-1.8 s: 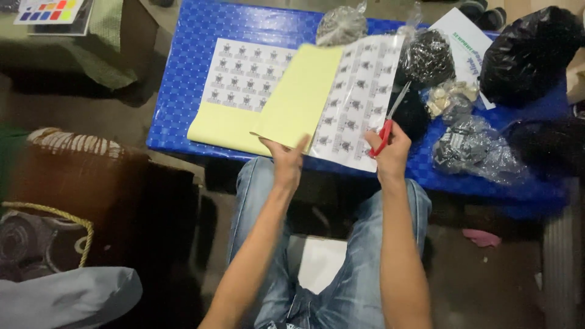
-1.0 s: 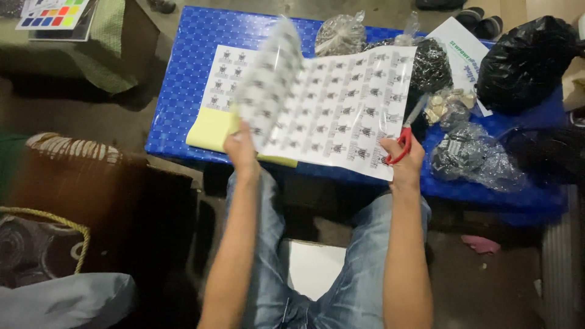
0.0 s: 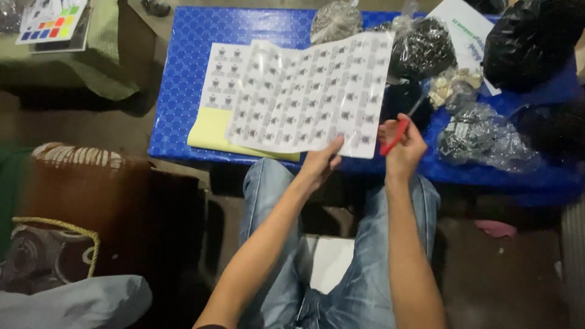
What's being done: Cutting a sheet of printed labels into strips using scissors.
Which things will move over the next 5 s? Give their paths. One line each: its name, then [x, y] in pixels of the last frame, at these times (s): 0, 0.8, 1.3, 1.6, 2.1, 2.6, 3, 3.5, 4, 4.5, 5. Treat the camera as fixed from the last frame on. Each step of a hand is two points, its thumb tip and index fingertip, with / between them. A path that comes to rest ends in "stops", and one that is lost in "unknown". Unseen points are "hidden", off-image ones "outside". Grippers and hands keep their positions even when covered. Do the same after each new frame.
white printed label sheet with yellow backing: [306, 94] [292, 103] [299, 100] [299, 100] [299, 100] [303, 101] [305, 100] [306, 101] stops
red-handled scissors: [405, 122] [347, 168] [348, 170] [349, 169] [350, 170] [353, 165] [355, 161] [357, 158] [357, 157] stops
left hand: [347, 125]/[342, 137] [343, 133]/[332, 133] [345, 138]/[339, 143] [345, 142]/[340, 149] [346, 139]/[339, 142] [348, 142]/[336, 136] [352, 143]/[337, 131] [350, 147]/[337, 134] [351, 143]/[342, 138] [351, 138]/[343, 144] [352, 145]/[344, 143]
right hand: [384, 122]/[394, 116] [335, 166]/[330, 174] [338, 165]/[335, 189] [340, 165]/[338, 191] [338, 166]/[340, 191] [340, 162]/[341, 182] [341, 158]/[344, 178] [343, 154]/[345, 179] [343, 156]/[346, 178] [342, 159]/[345, 177] [344, 147]/[350, 169]

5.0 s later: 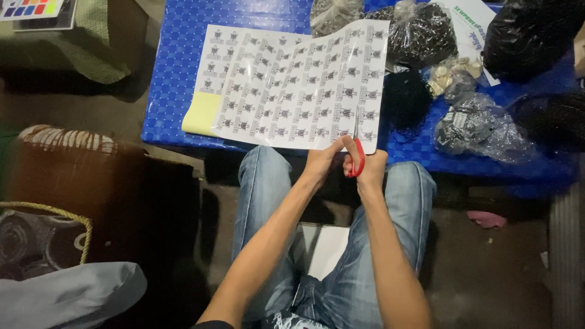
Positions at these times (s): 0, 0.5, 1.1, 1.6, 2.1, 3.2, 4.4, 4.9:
red-handled scissors: [356, 140] [357, 136] [357, 131] [357, 136] [422, 162] [362, 145] [365, 116] [364, 114]
left hand: [350, 131]/[342, 130] [353, 131]/[345, 130] [354, 128]/[346, 130] [354, 132]/[346, 136] [344, 135]/[329, 115] [343, 126]/[326, 116] [350, 133]/[342, 133] [354, 133]/[343, 135]
right hand: [342, 134]/[348, 155] [342, 127]/[348, 147] [341, 118]/[348, 137] [344, 131]/[348, 146] [444, 192]/[399, 161] [374, 123]/[353, 157] [349, 98]/[352, 135] [342, 102]/[348, 140]

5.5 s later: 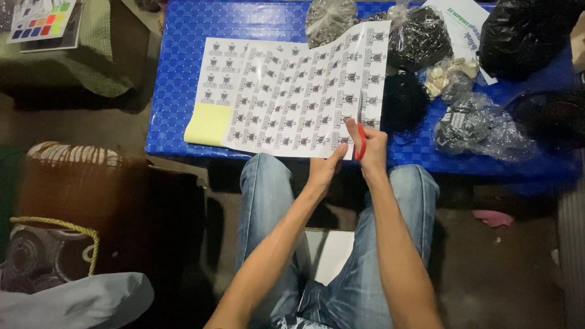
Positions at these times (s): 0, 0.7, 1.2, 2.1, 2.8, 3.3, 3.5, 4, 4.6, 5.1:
red-handled scissors: [359, 122] [360, 119] [359, 116] [360, 111] [361, 106] [360, 106] [363, 104] [366, 102] stops
left hand: [353, 133]/[343, 139] [350, 135]/[338, 132] [350, 137]/[338, 136] [350, 140]/[339, 137] [354, 139]/[343, 140] [352, 145]/[342, 147] stops
right hand: [339, 114]/[348, 149] [340, 111]/[349, 147] [338, 107]/[346, 143] [334, 103]/[344, 136] [339, 102]/[350, 133] [340, 101]/[350, 131] [345, 98]/[354, 129] [346, 98]/[351, 126] [348, 92]/[355, 123] [347, 92]/[357, 124]

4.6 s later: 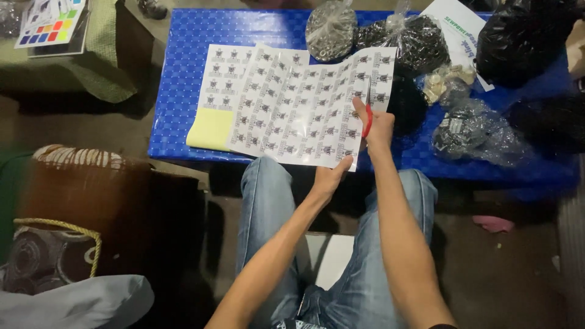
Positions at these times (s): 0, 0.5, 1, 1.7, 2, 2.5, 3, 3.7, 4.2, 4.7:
red-handled scissors: [368, 105] [367, 103] [369, 98] [371, 94] [371, 93] [372, 89] [371, 87] [373, 86] [374, 84] [377, 83]
left hand: [354, 152]/[344, 147] [355, 151]/[345, 143] [356, 157]/[348, 149] [355, 151]/[346, 152] [356, 151]/[347, 152] [356, 152]/[344, 153] [338, 151]/[351, 166] [351, 159]/[353, 172] [353, 158]/[352, 177] [353, 159]/[350, 179]
right hand: [348, 98]/[355, 128] [347, 98]/[357, 128] [347, 89]/[358, 122] [351, 85]/[357, 112] [353, 90]/[360, 110] [351, 83]/[362, 98] [350, 85]/[363, 95] [352, 83]/[367, 86] [354, 79]/[367, 86] [356, 74]/[367, 84]

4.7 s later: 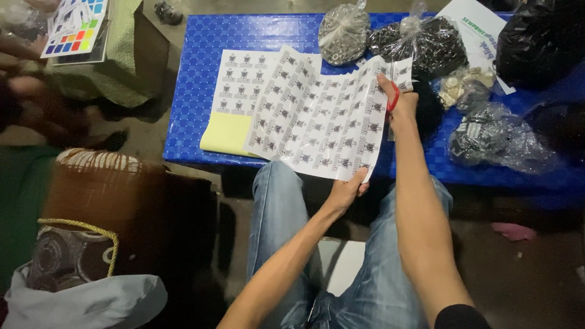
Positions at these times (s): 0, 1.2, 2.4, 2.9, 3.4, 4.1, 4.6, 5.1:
white printed label sheet with yellow backing: [322, 117] [324, 115] [300, 114] [306, 106] [321, 105] stops
red-handled scissors: [393, 84] [404, 98] [402, 173] [362, 189] [374, 178] stops
left hand: [368, 163]/[365, 184] [360, 153]/[368, 173] [339, 134]/[333, 137] [336, 127]/[332, 126] [345, 146]/[336, 142] [347, 142]/[346, 139] stops
right hand: [372, 76]/[383, 86] [407, 73]/[386, 102] [381, 173]/[380, 179] [348, 192]/[348, 186] [360, 179]/[357, 177] [362, 179]/[358, 177] [362, 176]/[360, 183] [361, 176]/[360, 183]

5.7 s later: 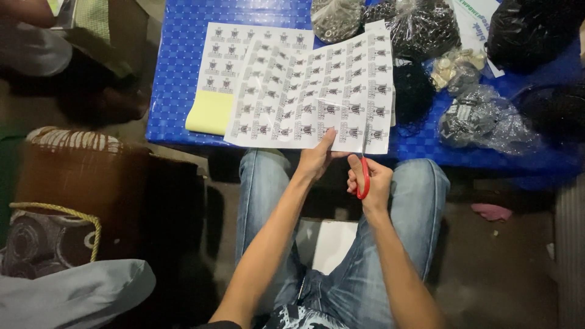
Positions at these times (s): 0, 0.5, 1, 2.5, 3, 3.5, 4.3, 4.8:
red-handled scissors: [363, 158] [363, 154] [361, 151] [367, 146] [370, 143] [367, 150] [377, 150] [384, 153]
left hand: [336, 126]/[337, 125] [341, 127]/[334, 122] [347, 135]/[339, 126] [355, 141]/[348, 141] [355, 142]/[348, 143] [355, 139]/[346, 138] [350, 144]/[343, 143] [352, 138]/[348, 143]
right hand: [348, 153]/[349, 177] [345, 149]/[351, 172] [343, 147]/[348, 169] [351, 138]/[356, 161] [354, 135]/[360, 156] [358, 137]/[357, 153] [375, 149]/[367, 171] [385, 153]/[378, 175]

